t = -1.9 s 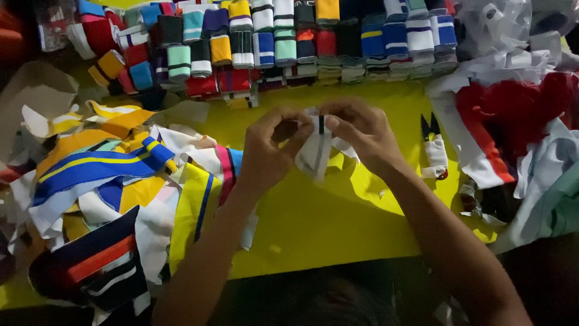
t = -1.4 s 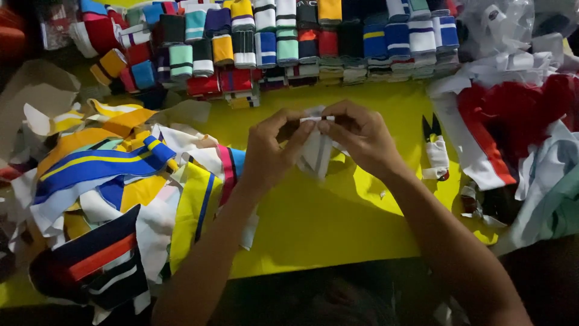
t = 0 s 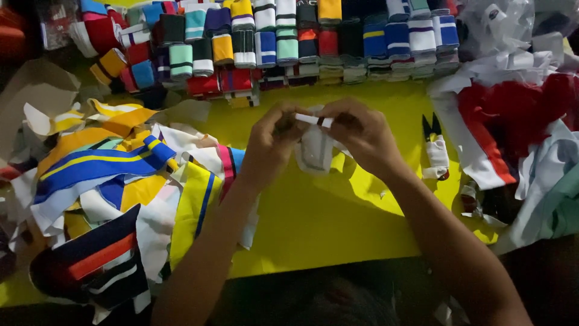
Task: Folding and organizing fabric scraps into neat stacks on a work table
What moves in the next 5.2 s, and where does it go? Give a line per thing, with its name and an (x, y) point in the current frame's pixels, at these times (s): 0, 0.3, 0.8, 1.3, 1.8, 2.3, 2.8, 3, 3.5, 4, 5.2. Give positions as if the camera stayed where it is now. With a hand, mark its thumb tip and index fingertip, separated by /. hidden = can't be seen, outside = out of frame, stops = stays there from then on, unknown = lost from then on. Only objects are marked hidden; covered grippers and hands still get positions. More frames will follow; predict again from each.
white fabric strip with black stripe: (315, 139) (314, 139) (315, 138) (316, 136) (317, 137) (320, 134) (319, 133) (319, 132) (317, 130) (313, 127) (337, 123)
left hand: (303, 121)/(308, 113) (290, 113)/(306, 111) (307, 119)/(308, 111) (309, 119)/(307, 115) (307, 122)/(310, 116) (310, 126)/(311, 112) (304, 126)/(310, 120) (307, 128)/(310, 120) (310, 124)/(307, 119) (302, 117)/(304, 110) (333, 153)/(322, 119)
right hand: (325, 124)/(319, 111) (327, 124)/(321, 115) (320, 127)/(320, 114) (321, 127)/(319, 116) (322, 121)/(317, 117) (326, 124)/(323, 111) (336, 125)/(324, 119) (328, 119)/(321, 106) (320, 125)/(319, 117) (322, 126)/(322, 113) (353, 98)/(356, 88)

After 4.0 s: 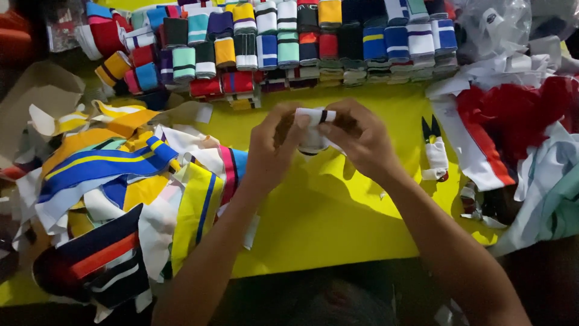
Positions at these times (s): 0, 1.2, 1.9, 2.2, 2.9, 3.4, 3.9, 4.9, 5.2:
white fabric strip with black stripe: (314, 129) (337, 125) (313, 155) stops
left hand: (303, 119)/(305, 112) (333, 154)/(323, 121) (306, 123)/(311, 111) (298, 122)/(310, 117) (306, 121)/(307, 114) (303, 122)/(307, 115) (306, 127)/(313, 121) (308, 127)/(309, 116) (298, 122)/(308, 115)
right hand: (323, 127)/(323, 115) (353, 101)/(356, 91) (331, 127)/(330, 109) (336, 123)/(328, 116) (320, 129)/(318, 118) (328, 127)/(325, 113) (335, 121)/(322, 115) (323, 127)/(322, 116) (330, 126)/(325, 113)

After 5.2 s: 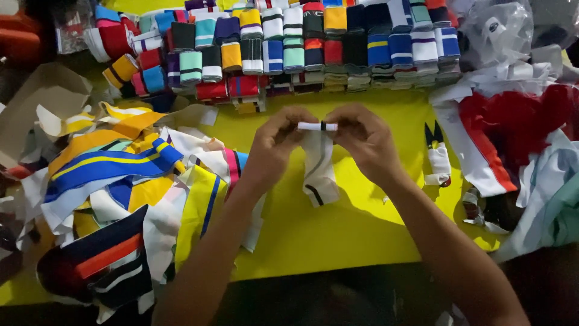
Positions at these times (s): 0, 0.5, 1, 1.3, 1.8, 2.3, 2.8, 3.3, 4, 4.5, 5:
left hand: (303, 126)/(313, 118) (313, 126)/(315, 116) (312, 122)/(314, 117) (314, 128)/(314, 120) (306, 128)/(314, 118) (307, 127)/(317, 116) stops

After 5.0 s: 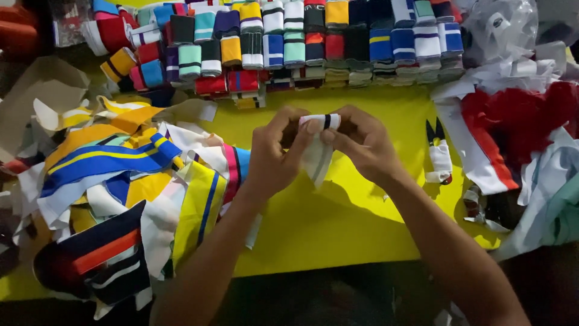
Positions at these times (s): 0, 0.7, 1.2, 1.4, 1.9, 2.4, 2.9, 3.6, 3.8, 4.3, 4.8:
white fabric strip with black stripe: (318, 142) (322, 138) (321, 136) (323, 136) (321, 140) (320, 139) (322, 136) (320, 136) (321, 137) (320, 134) (322, 131)
left hand: (312, 123)/(314, 119) (317, 128)/(317, 115) (302, 113)/(313, 110) (315, 120)/(316, 115) (319, 124)/(317, 119) (315, 125)/(317, 119) (310, 131)/(314, 117) (315, 122)/(312, 106) (314, 121)/(313, 114) (317, 124)/(314, 112) (307, 123)/(314, 110)
right hand: (328, 132)/(326, 123) (335, 123)/(332, 111) (339, 126)/(334, 115) (344, 125)/(336, 109) (330, 128)/(327, 120) (330, 129)/(330, 114) (342, 125)/(339, 111) (331, 119)/(326, 112) (332, 120)/(326, 113) (332, 122)/(326, 113) (340, 125)/(335, 110)

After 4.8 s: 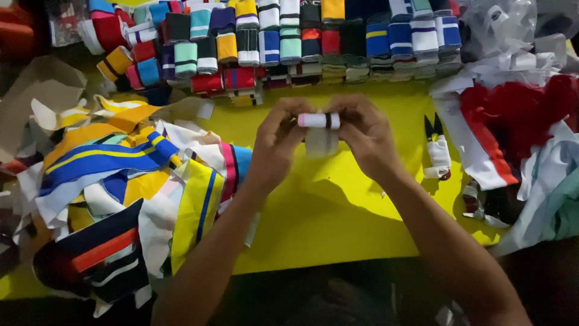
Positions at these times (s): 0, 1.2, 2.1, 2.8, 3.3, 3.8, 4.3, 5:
left hand: (304, 120)/(311, 107) (311, 120)/(311, 114) (308, 122)/(308, 107) (310, 124)/(308, 101) (311, 119)/(309, 112) (309, 118)/(310, 112) (306, 119)/(309, 106) (317, 121)/(313, 110)
right hand: (337, 122)/(332, 107) (328, 120)/(324, 116) (331, 115)/(329, 100) (327, 119)/(325, 109) (327, 119)/(325, 112) (323, 120)/(319, 110) (330, 122)/(330, 104) (327, 120)/(325, 111)

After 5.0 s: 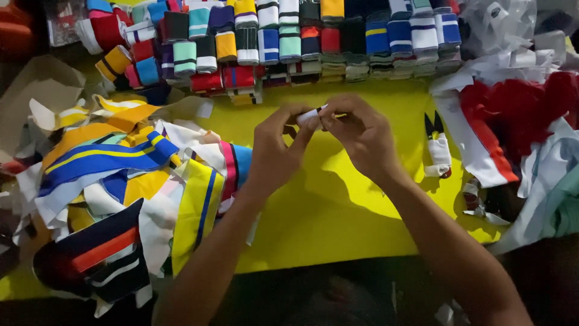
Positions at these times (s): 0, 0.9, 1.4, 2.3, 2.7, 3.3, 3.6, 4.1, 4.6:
white fabric strip with black stripe: (312, 118) (318, 116) (312, 118) (233, 72) (230, 74) (240, 75) stops
left hand: (316, 120)/(313, 109) (312, 116)/(311, 109) (304, 113)/(303, 109) (215, 80)/(206, 69) (230, 90)/(225, 65) (241, 92)/(234, 65) (240, 97)/(236, 66) (255, 102)/(241, 66) (234, 97)/(232, 50)
right hand: (327, 119)/(324, 109) (331, 117)/(331, 107) (327, 121)/(330, 107) (252, 71)/(250, 68) (240, 83)/(245, 71) (254, 89)/(249, 64) (248, 95)/(248, 64) (250, 94)/(247, 68) (249, 93)/(241, 51)

